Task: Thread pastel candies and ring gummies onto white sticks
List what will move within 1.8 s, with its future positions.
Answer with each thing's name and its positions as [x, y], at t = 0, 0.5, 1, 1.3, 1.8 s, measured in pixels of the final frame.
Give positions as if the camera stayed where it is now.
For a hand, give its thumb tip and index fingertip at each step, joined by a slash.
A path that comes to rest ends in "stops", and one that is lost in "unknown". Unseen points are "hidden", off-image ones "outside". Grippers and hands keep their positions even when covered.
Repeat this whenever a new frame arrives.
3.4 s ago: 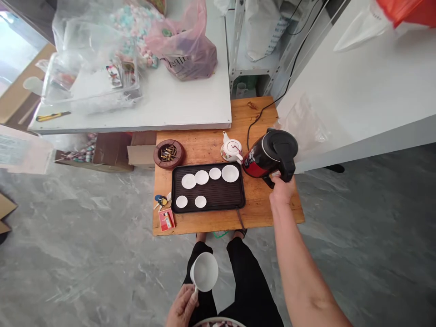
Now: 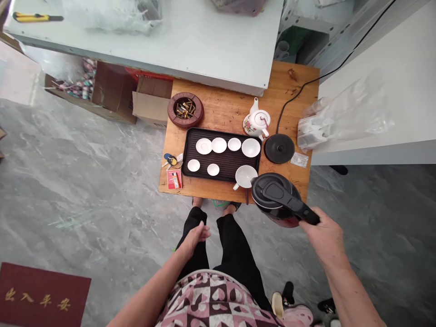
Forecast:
red and black electric kettle: [277, 199] [278, 198] [290, 197] [303, 192] [307, 188]
left hand: [204, 216]/[211, 225] [215, 217]/[215, 213] [240, 190]/[239, 185] [241, 187]/[241, 188] [238, 184]/[236, 193]
right hand: [303, 218]/[303, 213] [304, 220]/[305, 216] [307, 221]/[315, 220] [311, 217]/[322, 220] [305, 210]/[315, 217]

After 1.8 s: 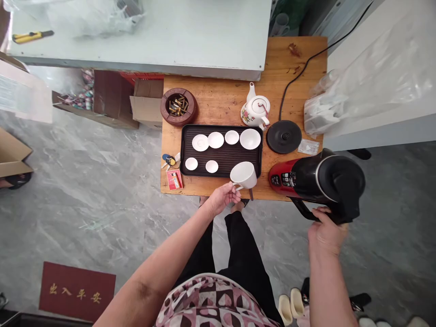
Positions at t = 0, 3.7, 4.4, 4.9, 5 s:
white cup with handle: [243, 175] [236, 163] [237, 181] [236, 180] [234, 178]
left hand: [235, 181]/[235, 191] [237, 172]/[230, 183] [240, 195]/[236, 200] stops
right hand: [315, 205]/[327, 213] [285, 223]/[287, 221] [242, 177]/[247, 170] [246, 171]/[244, 170] [240, 172]/[243, 169]

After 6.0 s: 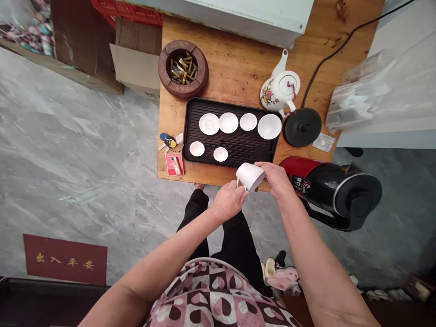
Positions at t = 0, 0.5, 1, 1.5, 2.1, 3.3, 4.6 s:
white cup with handle: [250, 176] [249, 175] [248, 176] [249, 177] [257, 163] [266, 175] [253, 162]
left hand: [248, 192]/[242, 196] [247, 191]/[240, 194] [246, 192]/[239, 194] [244, 189]/[238, 195] [246, 162]/[242, 172] [259, 185]/[251, 191] [251, 177]/[244, 179]
right hand: [259, 163]/[254, 163] [257, 163]/[254, 161] [254, 166]/[253, 161] [262, 163]/[258, 161] [283, 182]/[283, 177] [320, 240]/[333, 235] unknown

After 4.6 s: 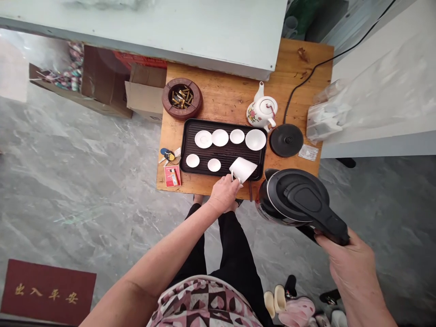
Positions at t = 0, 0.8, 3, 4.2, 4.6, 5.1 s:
white cup with handle: [243, 170] [243, 166] [234, 146] [239, 190] stops
red and black electric kettle: hidden [284, 190] [303, 203] [270, 213] stops
left hand: [241, 184]/[236, 186] [242, 181]/[237, 183] [229, 162]/[221, 171] [229, 196]/[229, 202] [229, 196]/[228, 201] [226, 201]/[227, 197]

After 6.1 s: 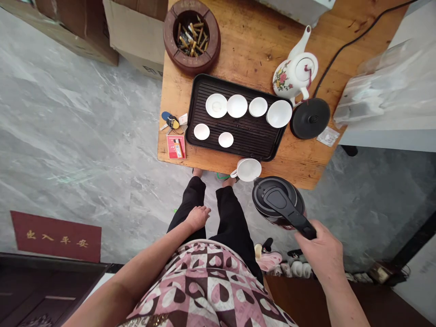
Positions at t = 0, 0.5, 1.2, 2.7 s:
red and black electric kettle: [279, 203] [278, 202] [278, 200] [298, 210]
left hand: [208, 215]/[210, 213] [208, 214]/[209, 212] [208, 212]/[210, 210] [236, 175]/[235, 177]
right hand: [299, 231]/[300, 227] [300, 231]/[300, 228] [298, 227]/[300, 224] [319, 241]/[324, 239]

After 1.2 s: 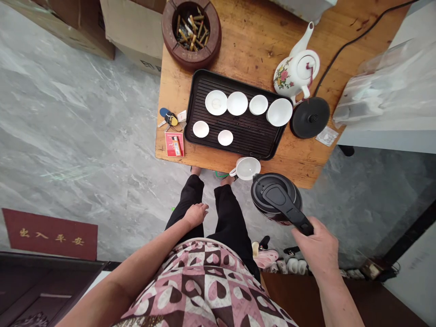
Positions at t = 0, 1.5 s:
red and black electric kettle: [277, 199] [297, 209]
left hand: [206, 211]/[208, 209] [235, 173]/[234, 175]
right hand: [297, 226]/[298, 223] [316, 239]/[321, 237]

